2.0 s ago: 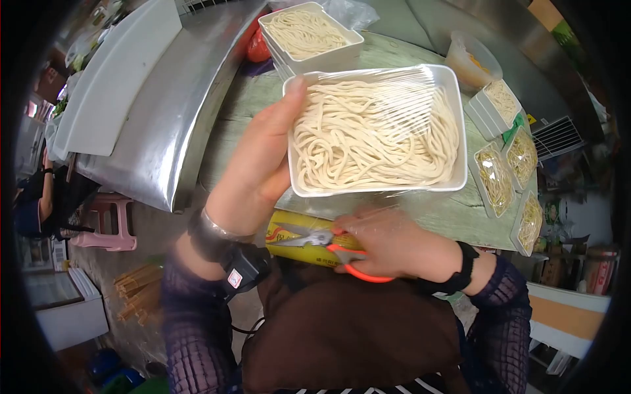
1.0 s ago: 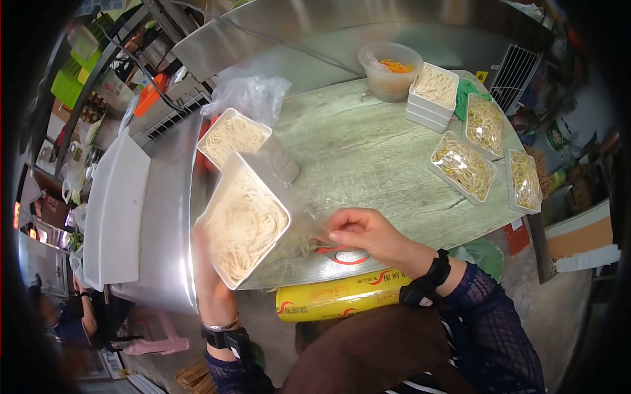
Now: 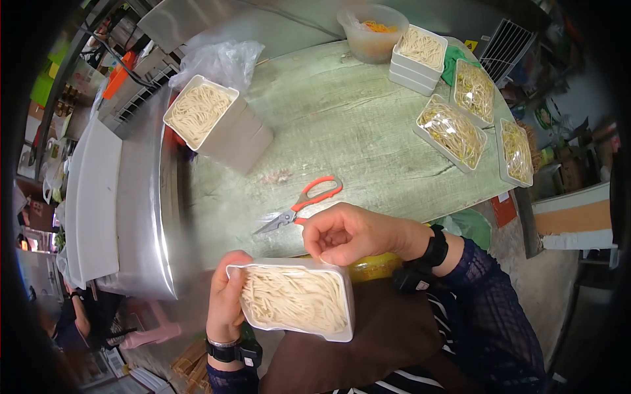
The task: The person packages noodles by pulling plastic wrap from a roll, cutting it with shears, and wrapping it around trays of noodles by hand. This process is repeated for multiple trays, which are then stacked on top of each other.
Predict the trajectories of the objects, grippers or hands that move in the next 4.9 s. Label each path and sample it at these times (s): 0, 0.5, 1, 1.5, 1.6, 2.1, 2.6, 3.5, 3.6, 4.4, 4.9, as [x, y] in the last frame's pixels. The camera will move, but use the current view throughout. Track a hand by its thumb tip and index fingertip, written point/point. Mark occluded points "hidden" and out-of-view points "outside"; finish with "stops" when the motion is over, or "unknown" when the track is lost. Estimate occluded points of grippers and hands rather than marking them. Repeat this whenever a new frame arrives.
white tray of noodles: [293, 298] [300, 286] [295, 241] [310, 237] [316, 214] [332, 194] [371, 283] [334, 249] [322, 263] [208, 145] [185, 104]
left hand: [237, 267]/[247, 260] [240, 250]/[253, 242] [245, 238]/[253, 227] [237, 220]/[256, 196] [231, 228]/[253, 201] [278, 253]/[278, 248] [272, 265]/[272, 260] [245, 233]/[269, 204] [249, 237]/[268, 199] [282, 242]/[282, 230] [288, 247]/[287, 239]
right hand: [319, 265]/[317, 261] [292, 208]/[294, 211] [307, 210]/[323, 195] [321, 190]/[330, 202] [330, 166]/[337, 188] [346, 145]/[348, 170] [356, 228]/[356, 235] [355, 200]/[354, 209] [344, 214]/[346, 220] [230, 90]/[239, 99] [201, 72]/[211, 80]

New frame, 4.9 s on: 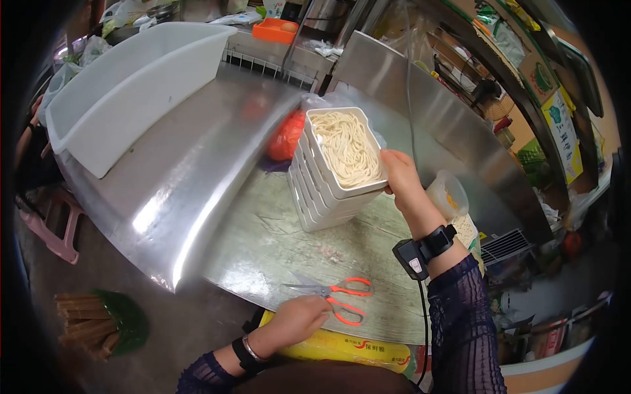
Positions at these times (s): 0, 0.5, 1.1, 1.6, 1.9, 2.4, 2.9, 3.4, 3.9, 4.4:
white tray of noodles: [465, 231] [465, 231] [469, 233] [481, 240] [458, 280] [358, 298] [377, 311] stops
orange-handled shears: [328, 293] [328, 293] [342, 296] [344, 276] [375, 239] [370, 240] stops
yellow roll of plastic wrap: [340, 350] [340, 350] [340, 350] [340, 350] [340, 350] [340, 350] [367, 353] [347, 350] [332, 349] [332, 349]
left hand: [327, 317]/[328, 310] [329, 317]/[332, 310] [328, 309]/[337, 294] [335, 289]/[344, 279] [368, 250]/[375, 241] [276, 296]/[282, 282] [265, 323]/[263, 313] [266, 324]/[260, 310] [361, 349]/[368, 339] [349, 308]/[358, 292]
right hand: [383, 148]/[373, 156] [401, 185]/[393, 188] [469, 255]/[464, 256] [475, 261]/[469, 260] [471, 296]/[462, 289] [381, 284]/[370, 284] [402, 369]/[412, 355] [394, 376]/[399, 366] [387, 381]/[389, 376] [386, 378]/[388, 372]

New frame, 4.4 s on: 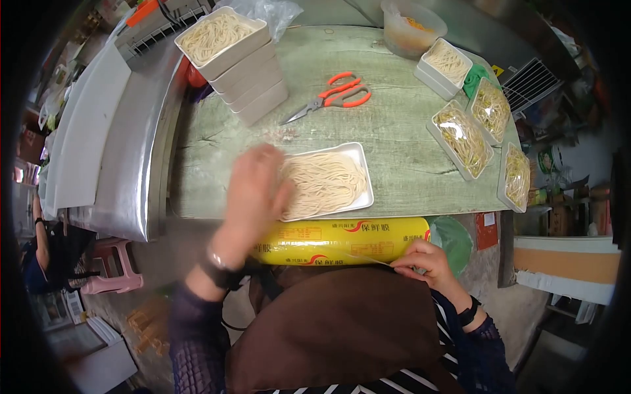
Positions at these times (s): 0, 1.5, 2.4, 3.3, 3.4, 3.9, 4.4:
white tray of noodles: [320, 182] [320, 182] [320, 182] [327, 198] [328, 199] [333, 196] [329, 209]
left hand: [291, 187]/[291, 162] [251, 285]/[246, 278] [235, 134]/[219, 146] [279, 180]/[291, 174] [278, 186]/[288, 186] [284, 182]/[286, 194] [269, 194]/[291, 210]
right hand: [397, 273]/[395, 264] [426, 255]/[428, 257] [390, 110]/[396, 109] [376, 171]/[369, 176] [380, 175]/[372, 180] [384, 176]/[377, 183] [376, 182]/[358, 190]

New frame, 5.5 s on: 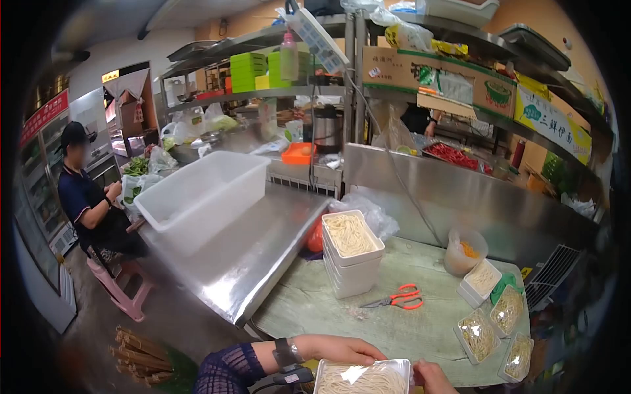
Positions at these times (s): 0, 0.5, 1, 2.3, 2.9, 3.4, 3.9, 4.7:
white tray of noodles: [363, 379] [360, 374] [357, 374] [368, 374] [367, 383] [378, 383] [371, 388] [367, 373]
left hand: [374, 364]/[386, 364] [370, 355]/[382, 354] [355, 354]/[365, 352] [360, 357]/[371, 352] [367, 365]/[380, 358] [385, 363]/[397, 355] [391, 366]/[403, 352] [330, 347]/[335, 342]
right hand: [418, 363]/[404, 369] [413, 362]/[410, 355] [422, 345]/[416, 351] [422, 342]/[416, 347] [371, 357]/[368, 356] [374, 364]/[361, 365] [383, 360]/[382, 359] [391, 358]/[389, 353]

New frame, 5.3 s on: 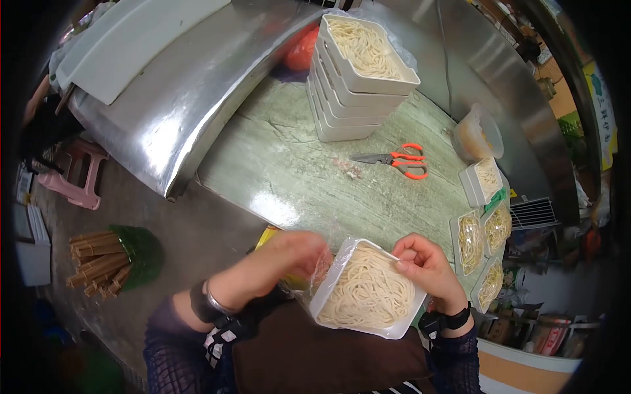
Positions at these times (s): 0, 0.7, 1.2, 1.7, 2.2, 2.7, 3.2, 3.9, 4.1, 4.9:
white tray of noodles: [368, 289] [367, 289] [371, 288] [366, 303] [369, 297] [366, 296] [352, 277] [415, 228] [408, 219] [420, 210]
orange-handled shears: [390, 160] [390, 160] [390, 160] [390, 160] [390, 160] [390, 160] [387, 165] [475, 309] [449, 314] [327, 272]
left hand: [318, 243]/[325, 253] [300, 213]/[305, 225] [320, 207]/[320, 221] [374, 247]/[368, 259] [297, 212]/[303, 199] [343, 252]/[349, 239] [320, 246]/[327, 241] [400, 172]/[406, 182] [392, 159]/[401, 170] [389, 138]/[404, 152]
right hand: [397, 265]/[394, 255] [397, 267]/[396, 256] [396, 267]/[392, 257] [387, 274]/[382, 264] [391, 268]/[389, 263] [390, 266]/[388, 262] [401, 177]/[405, 166] [458, 334]/[477, 301] [441, 339]/[459, 307] [336, 299]/[342, 265]

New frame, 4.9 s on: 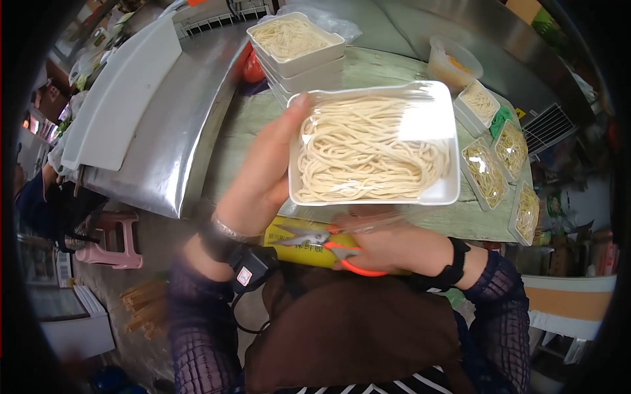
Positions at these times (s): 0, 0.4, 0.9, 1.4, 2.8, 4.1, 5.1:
white tray of noodles: [373, 146] [376, 117] [318, 117] [305, 131] [345, 264] [388, 171] [395, 237]
orange-handled shears: [326, 238] [284, 241] [363, 176] [350, 166] stops
left hand: [303, 97]/[335, 103] [303, 77]/[337, 81] [258, 92]/[293, 94] [260, 103]/[288, 106] [312, 193]/[324, 197] [326, 208]/[332, 191] [299, 201]/[307, 198]
right hand: [341, 263]/[339, 229] [297, 258]/[295, 225] [381, 189]/[381, 165] [412, 163]/[404, 162] [337, 181]/[331, 172] [414, 137]/[404, 157] [409, 198]/[398, 203]

